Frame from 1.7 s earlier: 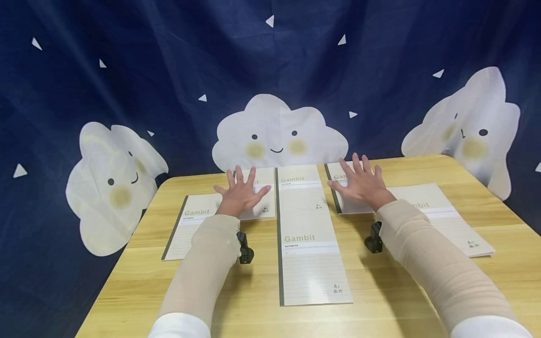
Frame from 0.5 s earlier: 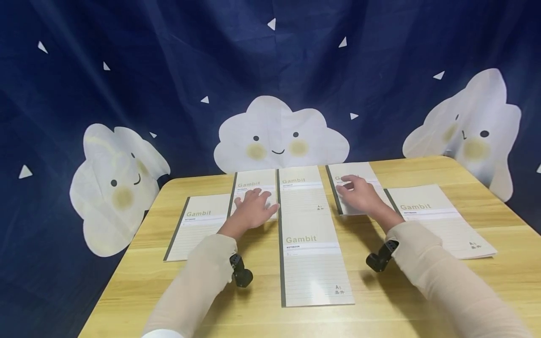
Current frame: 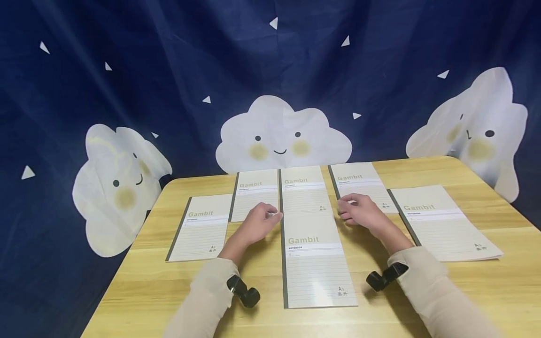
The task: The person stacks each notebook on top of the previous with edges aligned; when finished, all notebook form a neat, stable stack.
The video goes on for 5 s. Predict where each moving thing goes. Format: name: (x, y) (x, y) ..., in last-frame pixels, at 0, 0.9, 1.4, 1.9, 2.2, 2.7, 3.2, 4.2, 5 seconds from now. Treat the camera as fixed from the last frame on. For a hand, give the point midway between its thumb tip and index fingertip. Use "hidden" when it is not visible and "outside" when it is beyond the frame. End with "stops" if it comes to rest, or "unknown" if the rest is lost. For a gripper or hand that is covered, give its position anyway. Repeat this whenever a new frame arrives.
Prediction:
white Gambit notebook: (315, 257) (315, 257) (316, 259) (316, 258) (316, 258) (315, 251) (314, 241) (312, 228) (310, 217)
right hand: (339, 203) (338, 211) (339, 211) (341, 211) (341, 212) (336, 211) stops

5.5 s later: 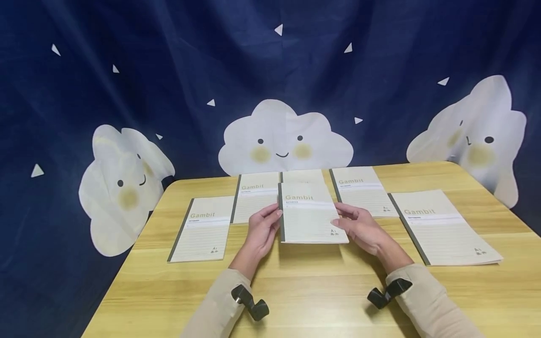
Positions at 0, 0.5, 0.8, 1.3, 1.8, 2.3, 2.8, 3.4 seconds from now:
white Gambit notebook: (310, 211) (312, 199) (311, 195) (307, 195) stops
left hand: (280, 209) (285, 204) (290, 203) (295, 211) (295, 209) (295, 209) (295, 209) (319, 204)
right hand: (332, 213) (332, 201) (330, 195) (325, 203) (320, 201) (319, 204) (319, 201) (344, 190)

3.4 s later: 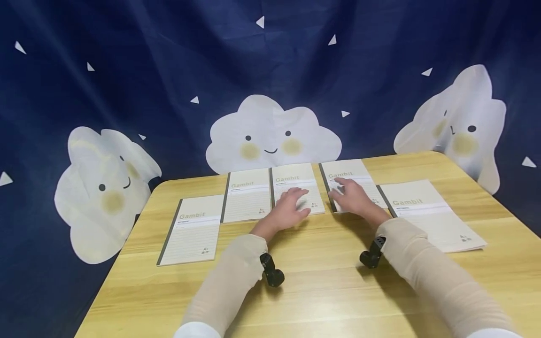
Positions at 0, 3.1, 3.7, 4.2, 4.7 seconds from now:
white Gambit notebook: (427, 215) (420, 215) (405, 202) (375, 195) (342, 188)
left hand: (309, 200) (386, 206) (369, 199) (340, 192) (309, 190)

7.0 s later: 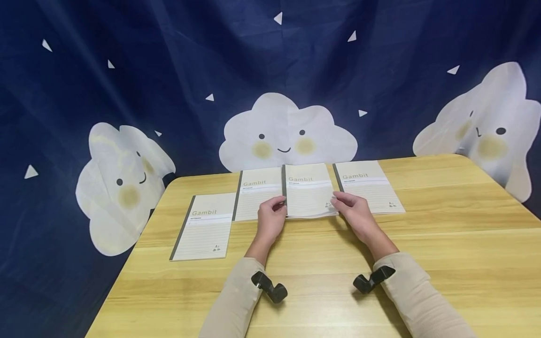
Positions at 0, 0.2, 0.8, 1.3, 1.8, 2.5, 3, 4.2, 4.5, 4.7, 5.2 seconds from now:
left hand: (285, 203) (286, 204) (286, 203) (288, 204) (289, 205) (288, 204) (282, 203) (192, 209) (191, 216) (191, 216) (186, 213)
right hand: (332, 196) (331, 197) (326, 202) (328, 203) (327, 204) (329, 200) (326, 194) (257, 217) (241, 222) (232, 225) (230, 223)

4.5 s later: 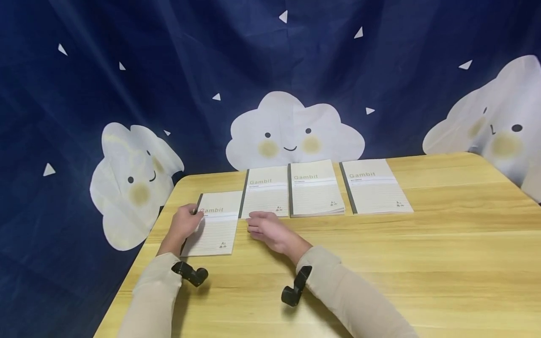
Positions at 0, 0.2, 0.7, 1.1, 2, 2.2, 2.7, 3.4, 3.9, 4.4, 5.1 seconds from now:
white Gambit notebook: (213, 223) (213, 222) (213, 222) (212, 223) (213, 223) (212, 222) (212, 219) (238, 210) (269, 201) (295, 194) (308, 187)
left hand: (198, 214) (198, 213) (194, 211) (188, 212) (188, 217) (186, 217) (185, 215) (210, 205) (240, 200) (264, 193) (278, 190)
right hand: (247, 220) (237, 222) (236, 220) (235, 220) (230, 223) (231, 221) (234, 218) (263, 209) (294, 205) (321, 199) (335, 192)

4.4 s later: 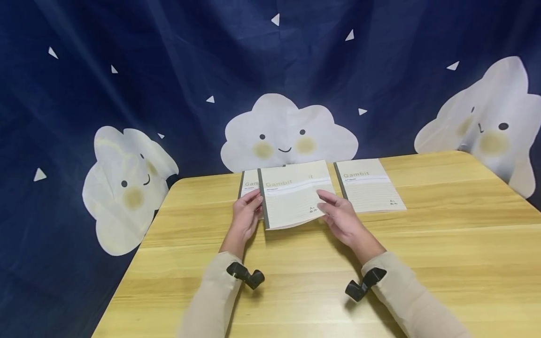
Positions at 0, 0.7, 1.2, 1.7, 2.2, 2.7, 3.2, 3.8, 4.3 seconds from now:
white Gambit notebook: (291, 194) (303, 188) (307, 187) stops
left hand: (260, 194) (273, 191) (279, 195) (283, 199) (286, 199) stops
right hand: (316, 199) (330, 192) (333, 191) (337, 192) (332, 195) (333, 197) (332, 198) (337, 199) (338, 199)

